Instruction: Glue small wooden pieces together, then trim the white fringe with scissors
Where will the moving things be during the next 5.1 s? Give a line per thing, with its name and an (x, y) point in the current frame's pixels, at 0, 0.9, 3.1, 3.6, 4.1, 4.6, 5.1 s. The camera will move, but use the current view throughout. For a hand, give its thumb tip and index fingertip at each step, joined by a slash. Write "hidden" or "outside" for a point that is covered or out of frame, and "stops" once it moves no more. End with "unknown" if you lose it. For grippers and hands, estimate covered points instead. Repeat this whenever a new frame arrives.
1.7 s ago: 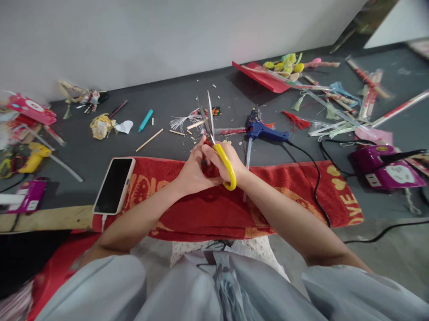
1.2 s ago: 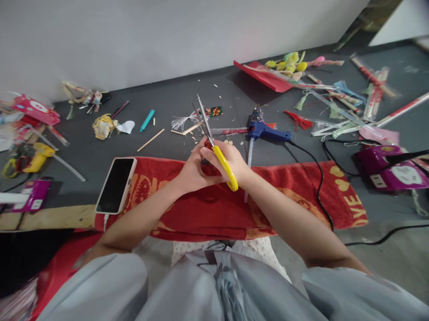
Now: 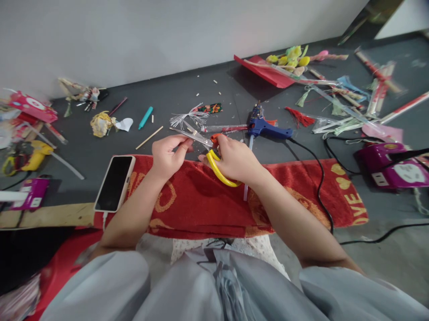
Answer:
short wooden stick: (190, 138) (194, 136) (195, 120) (194, 121) (193, 122) (189, 127) (191, 134)
left hand: (191, 140)/(194, 145) (192, 143)/(194, 143) (227, 181)/(210, 135) (225, 178)/(208, 134) (225, 180)/(210, 138) (212, 163)/(198, 128) (193, 138)/(190, 135)
right hand: (197, 156)/(213, 147) (199, 156)/(214, 148) (199, 142)/(207, 161) (198, 142)/(210, 161) (195, 143)/(208, 161) (197, 147)/(214, 152) (202, 148)/(218, 148)

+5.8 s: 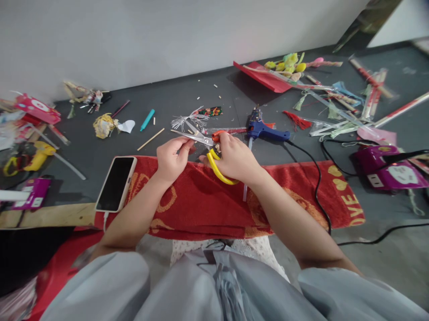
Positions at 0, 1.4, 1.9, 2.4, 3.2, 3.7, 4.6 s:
short wooden stick: (192, 136) (197, 119) (194, 122) (194, 121) (191, 135) stops
left hand: (193, 141)/(195, 148) (223, 180)/(209, 137) unknown
right hand: (200, 157)/(213, 143) (202, 139)/(210, 157) (200, 143)/(210, 160) (197, 142)/(209, 160) (203, 150)/(217, 148) (203, 154)/(216, 147) (199, 157)/(213, 146)

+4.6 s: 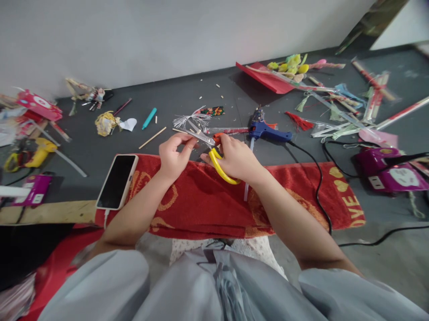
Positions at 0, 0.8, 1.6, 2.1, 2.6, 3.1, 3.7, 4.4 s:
yellow and red handled scissors: (213, 147) (220, 141) (215, 143) (215, 141) (215, 143) (213, 145) stops
short wooden stick: (196, 134) (200, 123) (198, 124) (199, 121) (193, 134) stops
left hand: (194, 140)/(194, 142) (209, 157)/(201, 131) (224, 180)/(211, 142) unknown
right hand: (201, 156)/(215, 145) (203, 143)/(217, 152) (200, 142)/(211, 159) (202, 141)/(210, 158) (205, 147)/(216, 145) (201, 152)/(215, 142) (201, 155)/(213, 142) (199, 154)/(213, 146)

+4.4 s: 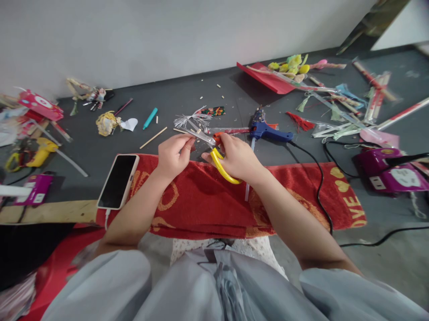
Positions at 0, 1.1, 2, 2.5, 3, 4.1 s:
short wooden stick: (197, 133) (198, 133) (206, 119) (205, 119) (205, 117) (196, 134)
left hand: (192, 139)/(196, 145) (193, 140)/(197, 143) (228, 178)/(210, 131) (228, 177)/(213, 134) unknown
right hand: (200, 153)/(214, 146) (205, 154)/(217, 154) (205, 141)/(211, 161) (205, 142)/(213, 161) (205, 139)/(213, 158) (199, 153)/(215, 144)

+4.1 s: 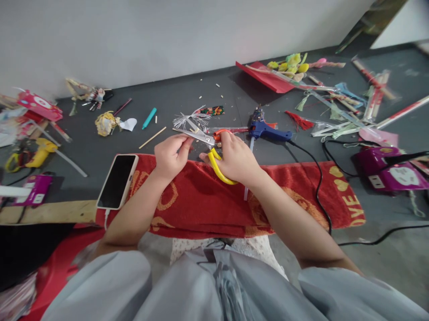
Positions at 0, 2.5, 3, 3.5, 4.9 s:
short wooden stick: (194, 134) (200, 119) (198, 120) hidden (192, 134)
right hand: (198, 153)/(214, 143) (203, 142)/(207, 160) (201, 143)/(208, 162) unknown

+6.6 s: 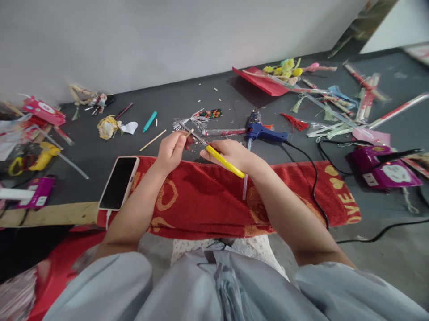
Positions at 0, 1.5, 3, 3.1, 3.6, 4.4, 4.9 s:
yellow and red handled scissors: (208, 147) (227, 129) (210, 150) stops
left hand: (183, 136)/(190, 145) (185, 138)/(181, 147) (187, 139)/(185, 152) stops
right hand: (197, 153)/(214, 160) (225, 115)/(216, 146) (196, 158)/(212, 153) (197, 157)/(212, 152) (196, 158)/(213, 154) (196, 158)/(213, 154) (198, 157)/(214, 151)

